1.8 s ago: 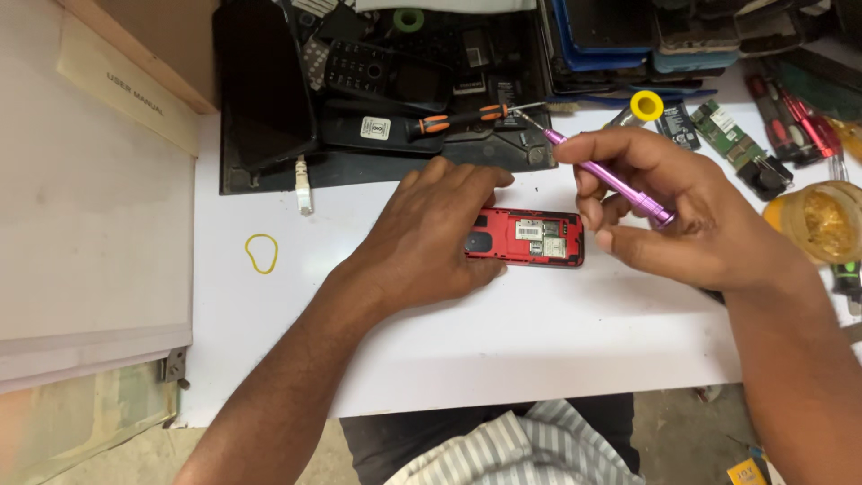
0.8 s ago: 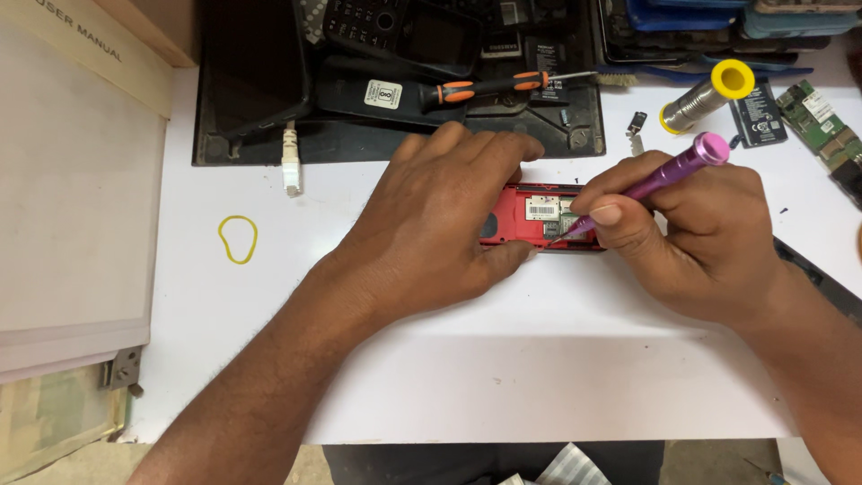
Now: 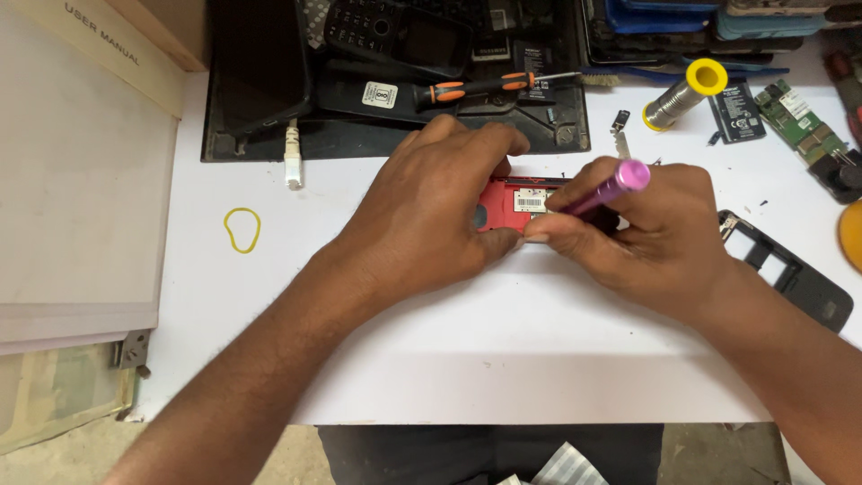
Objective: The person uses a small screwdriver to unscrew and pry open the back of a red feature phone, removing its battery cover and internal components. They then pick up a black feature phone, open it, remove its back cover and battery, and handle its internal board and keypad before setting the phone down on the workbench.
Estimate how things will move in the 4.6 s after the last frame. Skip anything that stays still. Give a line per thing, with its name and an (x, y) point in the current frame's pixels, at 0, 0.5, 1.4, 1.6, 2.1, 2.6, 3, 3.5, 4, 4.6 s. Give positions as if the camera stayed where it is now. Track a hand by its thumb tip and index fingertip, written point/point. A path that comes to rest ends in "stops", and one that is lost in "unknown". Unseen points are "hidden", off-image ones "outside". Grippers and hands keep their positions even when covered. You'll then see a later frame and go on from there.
red feature phone: (515, 206) (514, 196) (508, 206) (503, 214) (427, 216) (384, 72) (406, 84) (443, 98) (368, 84) (232, 31)
purple screwdriver: (595, 197) (590, 167) (727, 89) (719, 95) (525, 179) (499, 221) (493, 222) (490, 223) (496, 221) (500, 216)
left hand: (516, 245)/(518, 158) (596, 193)/(570, 169) (508, 252)/(496, 150) (483, 254)/(473, 196) (381, 252)/(429, 167) (342, 45)/outside (367, 56)/(399, 19) (406, 76)/(438, 40) outside/(394, 17) outside
right hand: (533, 226)/(553, 212) (549, 213)/(559, 209) (662, 101)/(630, 115) (635, 112)/(616, 120) (530, 209)/(528, 183) (494, 243)/(508, 219) (492, 247)/(507, 222) (492, 247)/(500, 204) (495, 242)/(508, 212) (502, 237)/(507, 204)

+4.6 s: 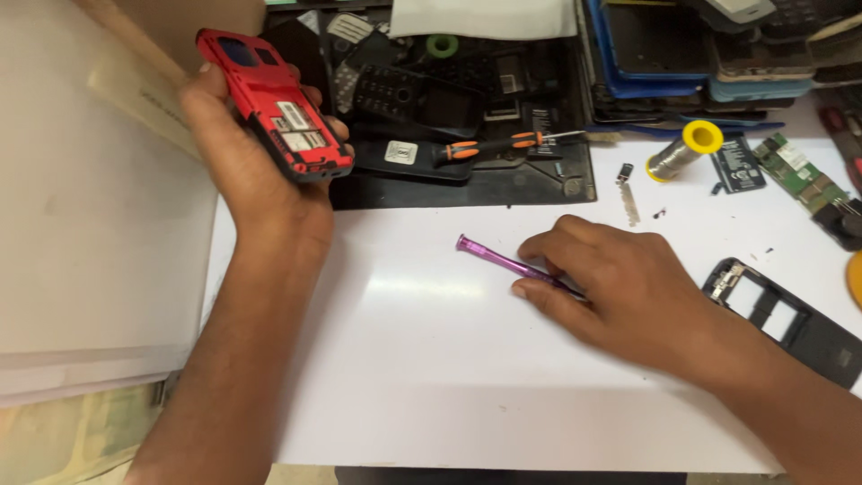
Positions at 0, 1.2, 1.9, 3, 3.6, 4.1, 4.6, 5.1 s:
red feature phone: (275, 108) (217, 92) (232, 90) (358, 129) (348, 146) (356, 159) (358, 158) (345, 149)
purple screwdriver: (520, 268) (492, 255) stops
black back cover with sticker inside: (407, 155) (401, 179) (441, 206) (505, 140) (486, 138) (499, 160) stops
left hand: (196, 65)/(267, 60) (128, 61)/(209, 47) (148, 49)/(218, 39) (375, 85)/(396, 78) (391, 140)/(385, 106) (399, 156)/(395, 118) (405, 143)/(401, 118) (377, 111)/(388, 104)
right hand: (523, 290)/(527, 258) (438, 197)/(436, 184) (489, 227)/(479, 209) (557, 177)/(556, 128) (501, 224)/(516, 145) (616, 144)/(632, 109) outside outside

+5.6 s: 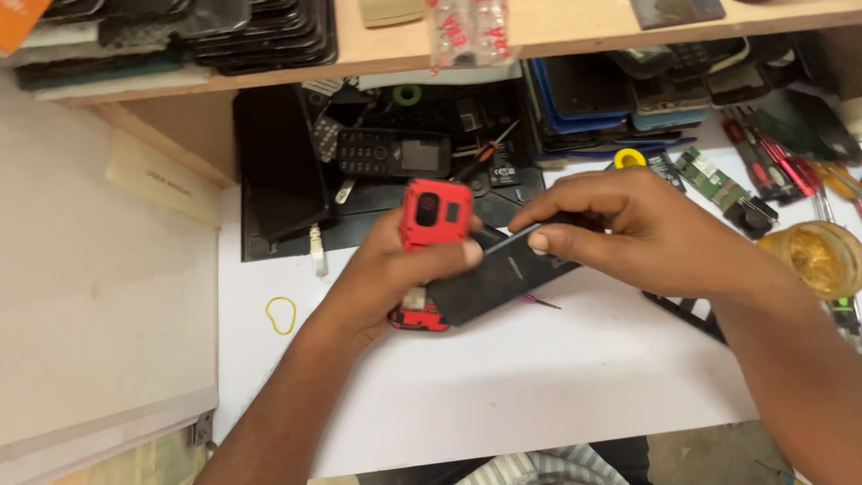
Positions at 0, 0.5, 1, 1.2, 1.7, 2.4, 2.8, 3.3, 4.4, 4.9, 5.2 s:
red feature phone: (431, 251) (424, 225) (438, 238) (442, 229) (451, 220) (455, 203) (457, 223) (463, 203) (475, 185) (489, 157) (488, 121)
purple screwdriver: (531, 299) (531, 299) (531, 299) (531, 299) (531, 299) (531, 299) (531, 299) (531, 299) (531, 299) (497, 345) (493, 317)
black back cover with camera cutout: (506, 273) (457, 192) (472, 214) (465, 218) (464, 211) (445, 213) (450, 241) hidden hidden hidden hidden
left hand: (469, 256)/(473, 225) (455, 204)/(454, 191) (403, 184)/(459, 189) (422, 189)/(447, 170) (436, 198)/(449, 160) (407, 178)/(423, 144) (394, 176)/(418, 167) (425, 191)/(427, 149) (451, 205)/(455, 194) (497, 362)/(482, 341) (486, 330)/(471, 321)
right hand: (542, 242)/(521, 229) (466, 246)/(481, 197) (471, 260)/(482, 205) (471, 267)/(478, 209) (471, 265)/(473, 199) (485, 249)/(477, 236) (461, 289)/(468, 244) (468, 268)/(495, 179) (512, 213)/(492, 194) (524, 188)/(514, 160) (520, 152)/(520, 121)

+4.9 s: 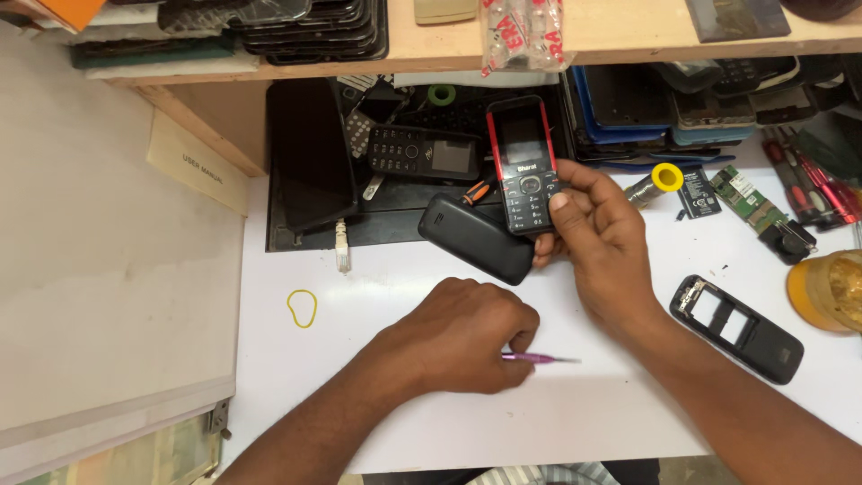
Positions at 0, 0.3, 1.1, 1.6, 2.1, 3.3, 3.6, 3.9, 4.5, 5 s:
red feature phone: (525, 164) (526, 127) (514, 82) stops
purple screwdriver: (520, 357) (517, 328) (505, 328) stops
black feature phone: (423, 152) (423, 152) (423, 152) (423, 152) (423, 152) (423, 152) (423, 152) (423, 152) (423, 152) (446, 166)
large black smartphone: (311, 154) (311, 154) (311, 154) (313, 136) (290, 154) (232, 224) (194, 163) (207, 165) (200, 172) (200, 172)
left hand: (519, 375)/(505, 352) (510, 341)/(494, 330) (451, 208)/(430, 225) (366, 202)/(328, 206) (304, 201)/(287, 214) (309, 285)/(301, 295) (280, 222)/(259, 240) (284, 215)/(261, 227) (319, 269)/(273, 279) (401, 190)/(425, 126)
right hand: (559, 199)/(549, 169) (556, 160)/(557, 129) (543, 149)/(530, 126) (548, 243)/(540, 238) (540, 258)/(530, 250) (353, 244)/(329, 187) (491, 324)/(467, 285) (505, 329)/(486, 311) (509, 313)/(496, 300) (525, 269)/(516, 254)

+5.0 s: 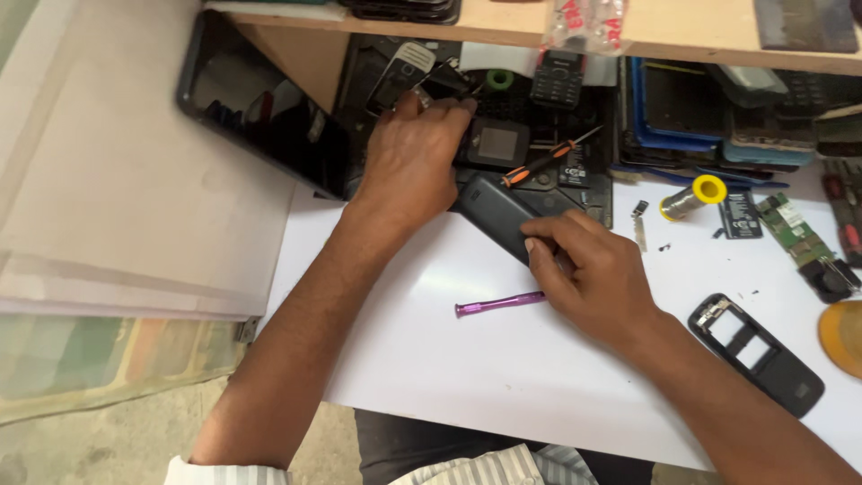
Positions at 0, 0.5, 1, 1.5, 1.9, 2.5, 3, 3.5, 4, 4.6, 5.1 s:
black feature phone: (478, 141) (473, 143) (489, 155) (516, 177) (525, 187) (518, 189) (502, 204) (533, 221) (530, 226) (508, 231) (513, 222)
left hand: (433, 158)/(465, 100) (450, 173)/(451, 112) (456, 179)/(484, 140) (481, 190)/(505, 171) (500, 210)/(516, 191) (503, 229)/(511, 209) (486, 202)/(471, 140) (512, 229)/(512, 203) (515, 223)/(515, 209) (492, 203)/(495, 189) (497, 221)/(504, 195)
right hand: (532, 246)/(527, 231) (511, 259)/(533, 200) (519, 251)/(538, 206) (552, 220)/(545, 219) (547, 227)/(543, 252) (527, 256)/(553, 274) (537, 242)/(554, 219) (555, 240)/(561, 210) (560, 234)/(555, 214) (584, 199)/(545, 207) (561, 228)/(557, 211)

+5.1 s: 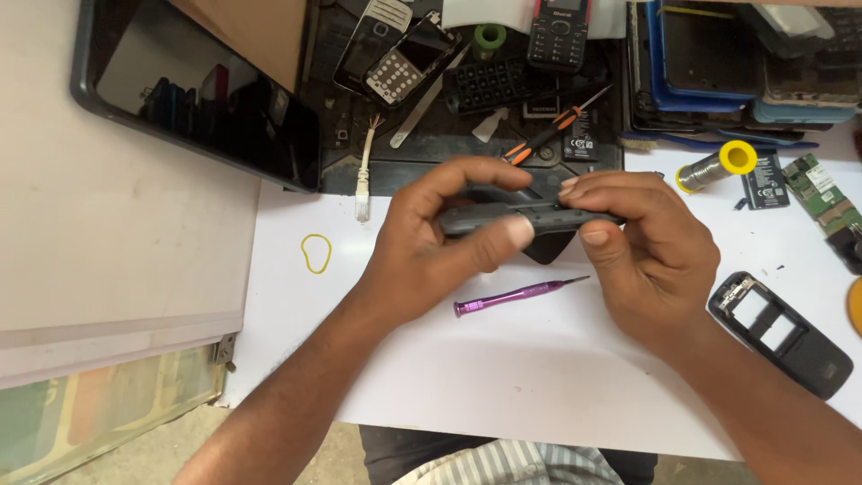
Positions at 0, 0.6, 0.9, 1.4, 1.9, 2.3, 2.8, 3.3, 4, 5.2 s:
purple screwdriver: (520, 294) (520, 294) (520, 294) (520, 294) (520, 294) (520, 294) (531, 311) (597, 277) stops
black back cover with sticker inside: (541, 242) (541, 242) (541, 242) (541, 242) (541, 242) (541, 242) (541, 242) (541, 242) (516, 209) (515, 193)
black feature phone: (528, 218) (537, 220) (538, 230) (539, 235) (532, 223) (511, 194) (479, 199) (395, 201) (423, 199) (490, 202)
left hand: (513, 223)/(518, 187) (526, 231)/(536, 210) (535, 252)/(544, 222) (537, 250)/(544, 225) (525, 225)/(536, 214) (469, 183)/(489, 180) (439, 202)/(439, 135) (330, 114)/(423, 116) (366, 118)/(447, 90) (480, 197)/(488, 121)
right hand: (587, 224)/(581, 203) (587, 229)/(581, 212) (575, 237)/(576, 217) (579, 241)/(577, 220) (615, 213)/(586, 194) (591, 201)/(581, 164) (550, 323)/(544, 310) (577, 266)/(595, 218) (519, 241)/(533, 191) (510, 271)/(523, 186)

